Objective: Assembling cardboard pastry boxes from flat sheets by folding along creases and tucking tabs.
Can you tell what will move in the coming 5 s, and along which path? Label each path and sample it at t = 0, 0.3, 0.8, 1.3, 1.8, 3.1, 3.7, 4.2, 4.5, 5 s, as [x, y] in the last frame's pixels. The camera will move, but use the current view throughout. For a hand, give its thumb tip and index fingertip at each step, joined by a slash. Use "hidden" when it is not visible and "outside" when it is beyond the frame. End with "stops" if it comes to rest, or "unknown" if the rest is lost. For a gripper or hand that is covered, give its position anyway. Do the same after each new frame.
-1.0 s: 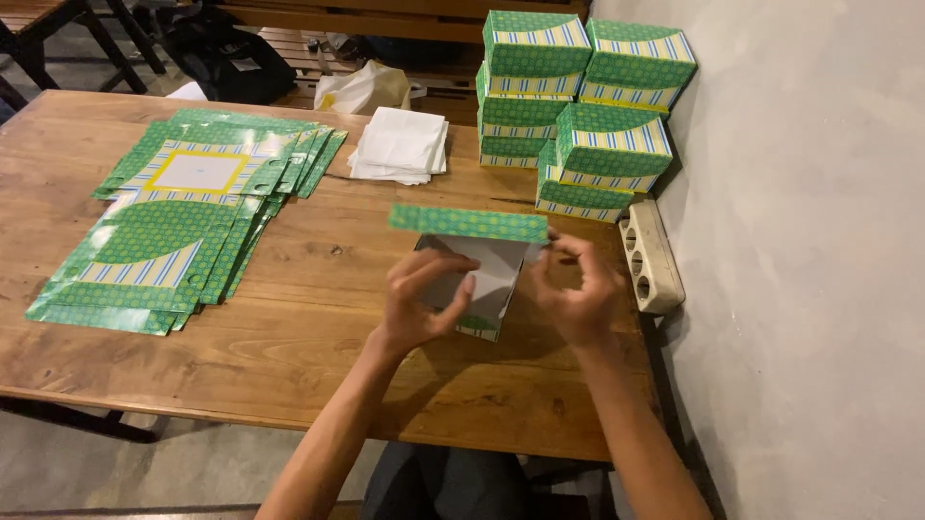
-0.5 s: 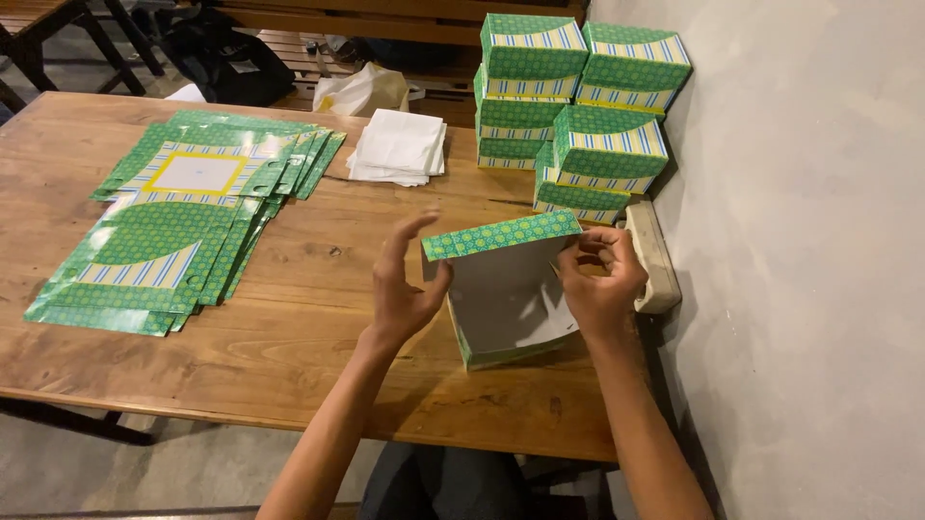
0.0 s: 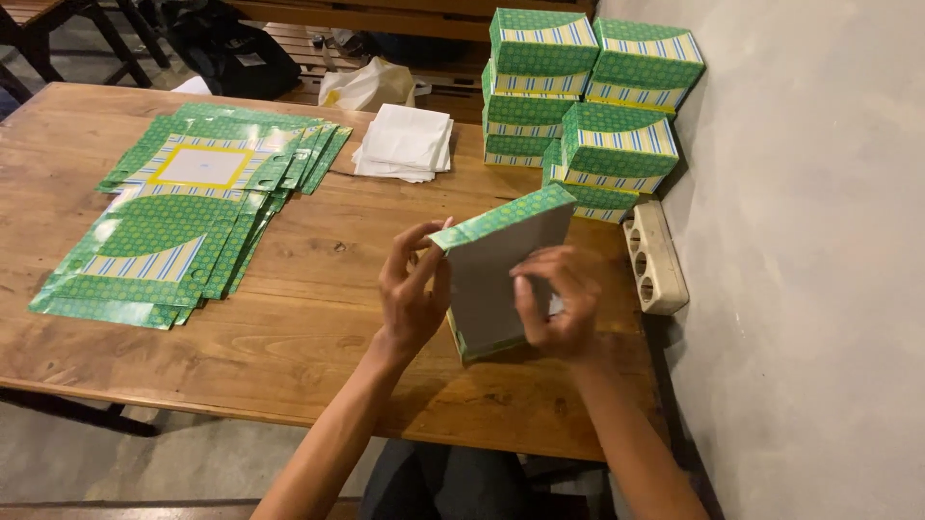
green patterned cardboard pastry box: [503, 274] [524, 283] [522, 278] [518, 274] [518, 277] [518, 275] [519, 276] [520, 279] [520, 280] [488, 273]
left hand: [439, 250]/[458, 235] [467, 269]/[486, 255] [468, 268]/[476, 259] [469, 270]/[477, 265] [482, 281]/[482, 277] [484, 282]/[480, 277] [487, 284]/[483, 278] [488, 285]/[486, 283] [483, 278]/[474, 269] [424, 242]/[421, 240]
right hand: [519, 276]/[515, 277] [492, 293]/[502, 294] [496, 279]/[509, 302] [522, 273]/[523, 279] [503, 280]/[513, 283] [499, 279]/[507, 281] [496, 279]/[504, 280] [501, 282]/[496, 280] [496, 288]/[483, 274] [491, 299]/[477, 294]

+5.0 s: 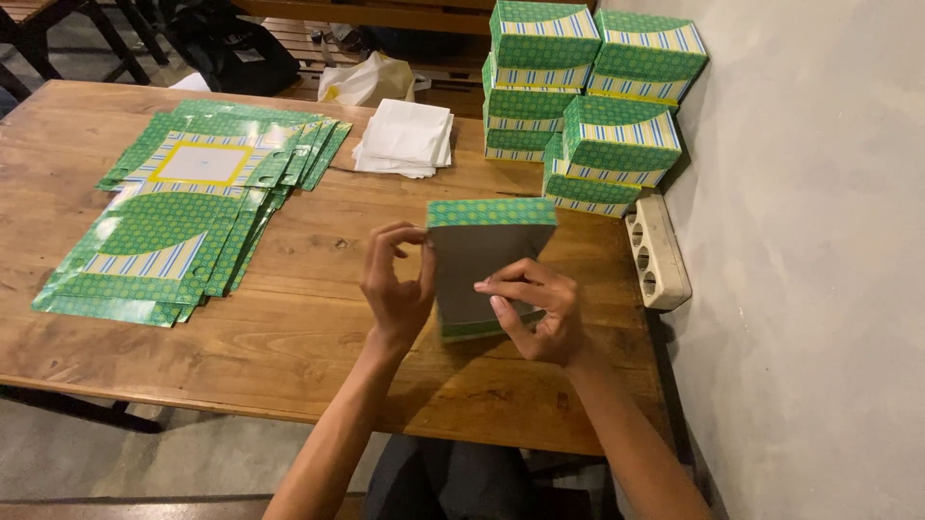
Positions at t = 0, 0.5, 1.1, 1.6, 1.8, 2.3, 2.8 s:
green patterned cardboard pastry box: [488, 269] [482, 254] [476, 237] [471, 193] [476, 188] [505, 191] [505, 191]
left hand: [424, 238]/[422, 235] [450, 239]/[429, 204] [451, 208]/[424, 181] [438, 175]/[417, 142] [441, 167]/[423, 141] [399, 187]/[398, 181] [340, 173]/[335, 164]
right hand: [493, 294]/[478, 289] [528, 251]/[529, 239] [503, 247]/[506, 212] [506, 203]/[495, 199] [462, 234]/[448, 231] [462, 246]/[447, 242] [365, 158]/[364, 148]

